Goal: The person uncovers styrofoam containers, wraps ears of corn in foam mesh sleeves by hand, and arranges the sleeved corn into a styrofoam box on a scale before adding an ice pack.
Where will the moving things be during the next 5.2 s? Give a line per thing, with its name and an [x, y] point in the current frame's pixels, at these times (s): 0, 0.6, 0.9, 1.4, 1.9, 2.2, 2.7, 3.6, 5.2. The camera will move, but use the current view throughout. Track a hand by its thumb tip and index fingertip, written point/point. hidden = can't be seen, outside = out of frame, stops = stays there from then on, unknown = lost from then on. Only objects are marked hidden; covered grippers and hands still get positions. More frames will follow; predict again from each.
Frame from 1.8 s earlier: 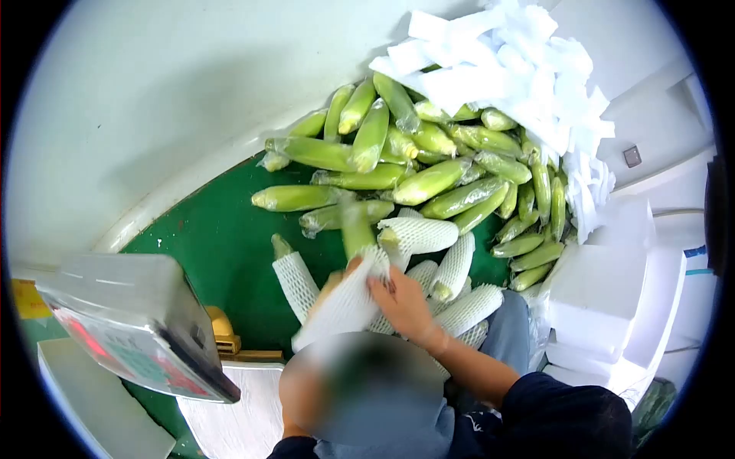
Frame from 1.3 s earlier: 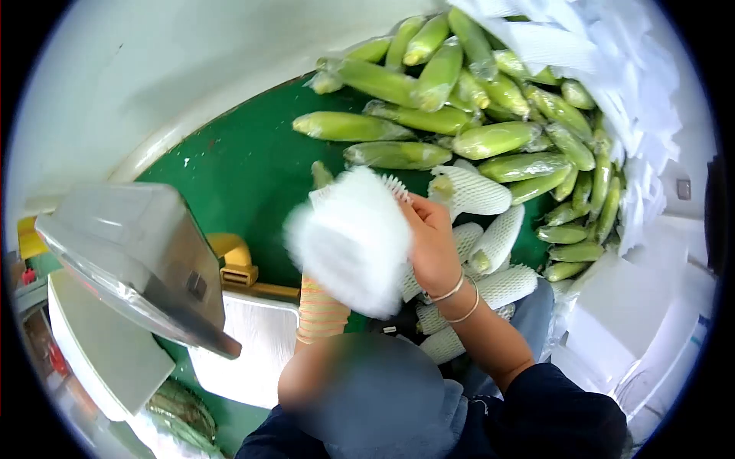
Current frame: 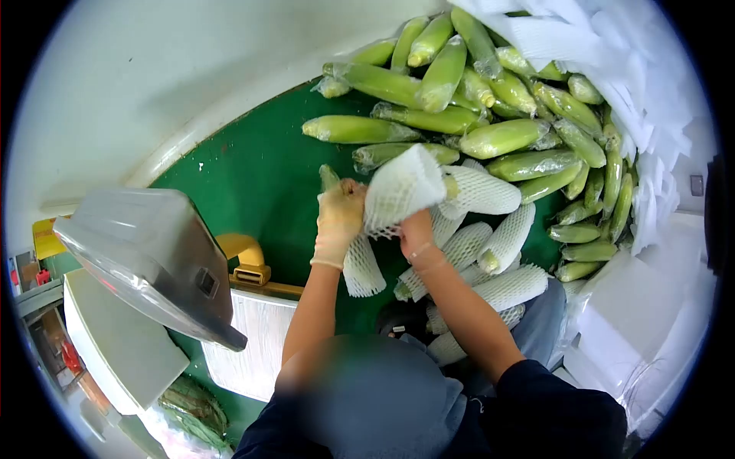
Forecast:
white foam mesh sleeve: [402, 192] [394, 205] [404, 227] [388, 243] stops
ear of corn: [400, 197] [399, 192] [406, 219] [388, 238] stops
white foam mesh sleeve: [551, 41] [551, 41] [544, 35] [463, 196] [468, 154] [456, 220] [398, 163] [356, 201] [356, 201]
ear of corn: [396, 155] [396, 155] [396, 155] [396, 155] [396, 155] [398, 192] [401, 159] [357, 207] [357, 207]
white foam mesh sleeve: hidden hidden hidden hidden hidden hidden hidden outside [343, 105]
ear of corn: [358, 129] [358, 129] [358, 129] [358, 129] [358, 129] [358, 129] [358, 129] [358, 129] [340, 123]
left hand: [360, 190]/[354, 193] [403, 232]/[368, 188] [411, 255]/[379, 212] [391, 172]/[391, 155] [434, 163]/[439, 164] [383, 198]/[407, 189] [357, 152]/[348, 154] [351, 202]/[346, 191] [309, 106]/[327, 104]
right hand: [403, 196]/[392, 198] [398, 260]/[397, 243] [534, 52]/[506, 23] [413, 154]/[417, 154] [445, 168]/[439, 154] [404, 173]/[418, 178] [387, 162]/[386, 164] [416, 17]/outside [351, 137]/[356, 153]

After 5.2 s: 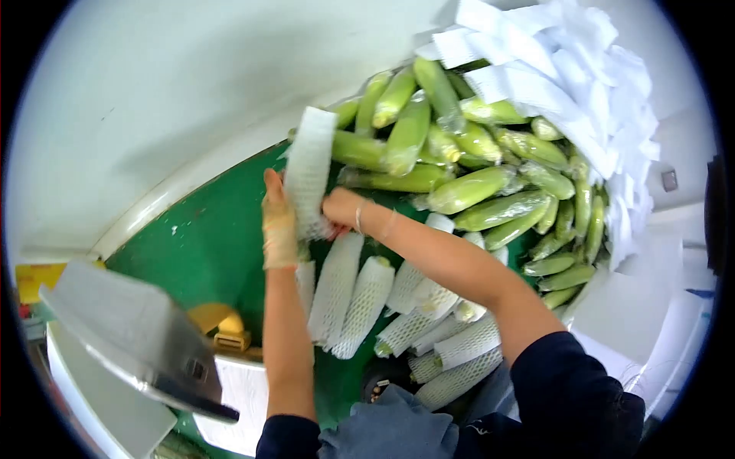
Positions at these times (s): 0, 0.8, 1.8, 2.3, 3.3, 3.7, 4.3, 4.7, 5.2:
white foam mesh sleeve: [310, 172] [320, 230] stops
ear of corn: [308, 189] [319, 231] stops
white foam mesh sleeve: hidden [262, 246] [353, 148] [342, 204] [271, 168] [276, 183] stops
ear of corn: [354, 150] [354, 150] hidden hidden [271, 173] [276, 183] stops
white foam mesh sleeve: hidden hidden hidden hidden [484, 46] [340, 243] [368, 170] [439, 225] [383, 205]
ear of corn: [407, 134] [407, 134] [407, 134] [407, 134] [407, 134] [407, 134] [407, 134] [401, 182] [392, 238]
white foam mesh sleeve: hidden hidden hidden hidden hidden [304, 115] [334, 145] stops
left hand: [276, 177]/[295, 173] [291, 207]/[292, 190] [331, 167]/[325, 161] [305, 196]/[328, 177] [291, 189]/[257, 178] [317, 182]/[310, 164] [355, 155]/[348, 158] [369, 219]/[363, 215] [365, 226]/[360, 223]
right hand: [319, 204]/[325, 219] [301, 190]/[295, 177] [362, 119]/[353, 120] [348, 155]/[351, 149] [480, 98]/[459, 84] [369, 186]/[353, 157] [394, 148]/[386, 153] [406, 229]/[404, 206] [403, 213]/[404, 219]

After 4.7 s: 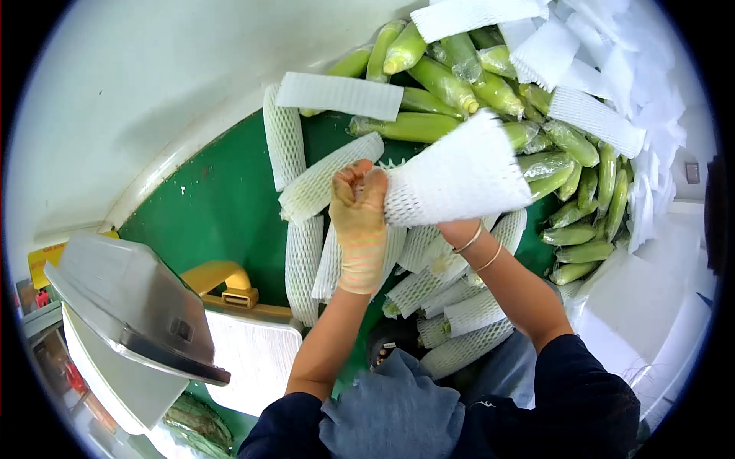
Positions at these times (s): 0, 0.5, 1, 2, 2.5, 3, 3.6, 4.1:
white foam mesh sleeve: [454, 178] [395, 156] [382, 188] [359, 250] stops
ear of corn: [400, 185] [405, 191] [372, 207] [361, 240] [357, 255] stops
white foam mesh sleeve: [339, 95] [339, 95] [339, 95] [449, 212] [398, 152] [406, 111] [422, 161] [381, 93]
ear of corn: [408, 127] [408, 127] [408, 127] [408, 127] [408, 127] [408, 127] [408, 127] [358, 68]
left hand: [376, 168]/[370, 164] [376, 178]/[372, 174] [356, 235]/[351, 210] [408, 144]/[418, 136] [417, 169]/[410, 166] [412, 129]/[417, 121] [411, 161]/[429, 152] [317, 88]/[321, 69]
right hand: [418, 181]/[416, 156] [417, 165]/[419, 172] [393, 236]/[399, 230] [416, 151]/[415, 143] [460, 118]/[466, 118] [459, 111]/[453, 116] [447, 175]/[450, 172] [371, 58]/[384, 64]

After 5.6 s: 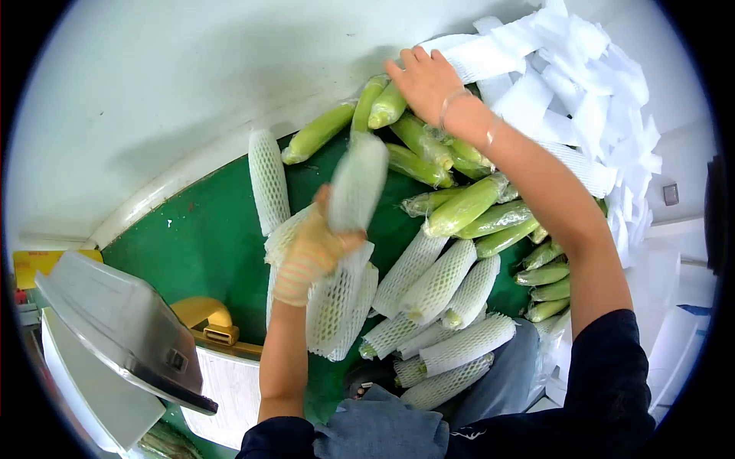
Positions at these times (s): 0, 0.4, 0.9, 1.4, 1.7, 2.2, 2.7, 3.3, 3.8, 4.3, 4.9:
white foam mesh sleeve: [357, 184] [361, 220] stops
ear of corn: [356, 189] [358, 221] stops
white foam mesh sleeve: [465, 60] [333, 153] [287, 97] [272, 195] [289, 131] [310, 120] [315, 173] [343, 155] stops
ear of corn: [318, 132] [318, 132] [318, 132] [309, 141] [304, 147] [312, 128] [316, 181] [348, 158] stops
white foam mesh sleeve: hidden hidden hidden hidden hidden hidden [531, 133] [529, 237] [473, 212] [420, 332] [391, 216]
ear of corn: [464, 207] [464, 207] [464, 207] [464, 207] [464, 207] [464, 207] [464, 207] hidden hidden [421, 265] [397, 212]
left hand: [364, 231]/[337, 191] [351, 219]/[333, 191] [274, 103]/[280, 100] [306, 162]/[319, 156] [282, 142]/[288, 140] [278, 134]/[306, 129] [313, 189]/[302, 170] [306, 184]/[298, 173] [451, 190]/[450, 185] [413, 289]/[417, 260] [363, 212]/[354, 210]
right hand: [414, 88]/[398, 68] [337, 105]/[337, 79] [333, 109]/[323, 109] [335, 157]/[349, 162] [320, 119]/[326, 126] [350, 168]/[353, 180] [533, 134]/[494, 103] [639, 220]/[663, 188] [480, 213]/[467, 209] [446, 262]/[449, 266] [387, 217]/[390, 214]

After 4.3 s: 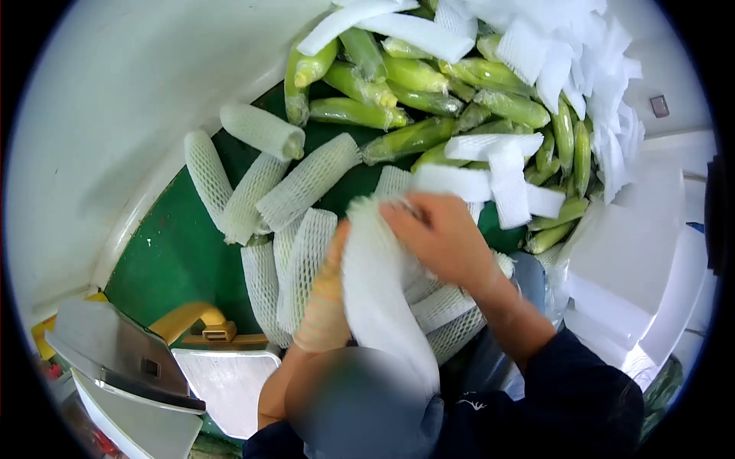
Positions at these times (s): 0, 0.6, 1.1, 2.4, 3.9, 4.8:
white foam mesh sleeve: [385, 293] [348, 171] [238, 157] [219, 181] stops
ear of corn: [367, 218] [353, 166] [238, 163] [216, 185] stops
white foam mesh sleeve: [454, 184] [454, 184] [463, 186] [426, 163] [371, 132] [364, 220]
ear of corn: [410, 140] [410, 140] [410, 140] [410, 140] [368, 176] [363, 225]
white foam mesh sleeve: [544, 202] [544, 202] [544, 202] [525, 288] [592, 202] [592, 202]
left hand: [369, 246]/[370, 213] [314, 175]/[306, 175] [263, 191]/[227, 169] [357, 109]/[350, 116] [354, 166]/[354, 160] [376, 235]/[352, 192]
right hand: [390, 208]/[401, 212] [346, 174]/[350, 170] [436, 178]/[410, 163] [502, 238]/[509, 214] [395, 154]/[402, 155] [459, 211]/[440, 185]

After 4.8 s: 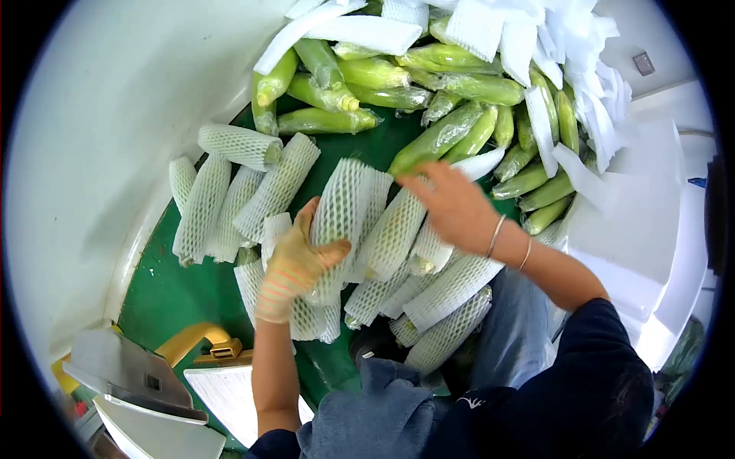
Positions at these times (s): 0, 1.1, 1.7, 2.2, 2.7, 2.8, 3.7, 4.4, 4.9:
white foam mesh sleeve: [338, 227] [381, 199] stops
ear of corn: [336, 233] [390, 200] stops
white foam mesh sleeve: [479, 164] [394, 153] [337, 132] [364, 120] [359, 149] [326, 171] [291, 215] stops
ear of corn: [436, 138] [436, 138] [364, 166] [365, 120] [363, 143] [327, 173] [291, 219] stops
white foam mesh sleeve: [541, 131] [541, 131] [541, 131] [541, 131] [541, 131] [541, 131] [517, 151] [470, 196] [453, 131]
ear of corn: [482, 88] [482, 88] [482, 88] [482, 88] [482, 88] [482, 88] [482, 88] [471, 103] [461, 119]
left hand: [347, 241]/[322, 202] [423, 168]/[417, 162] [345, 172]/[337, 139] [330, 113]/[336, 121] [354, 143]/[349, 118] [354, 209]/[337, 158] [476, 110]/[474, 112] [456, 137]/[450, 135] [421, 140]/[422, 132]
right hand: [432, 206]/[406, 182] [423, 175]/[426, 171] [376, 119]/[375, 134] [381, 110]/[374, 116] [383, 212]/[375, 214] [487, 143]/[488, 125] [519, 135]/[505, 125] [495, 137]/[484, 153] [436, 157]/[426, 175]

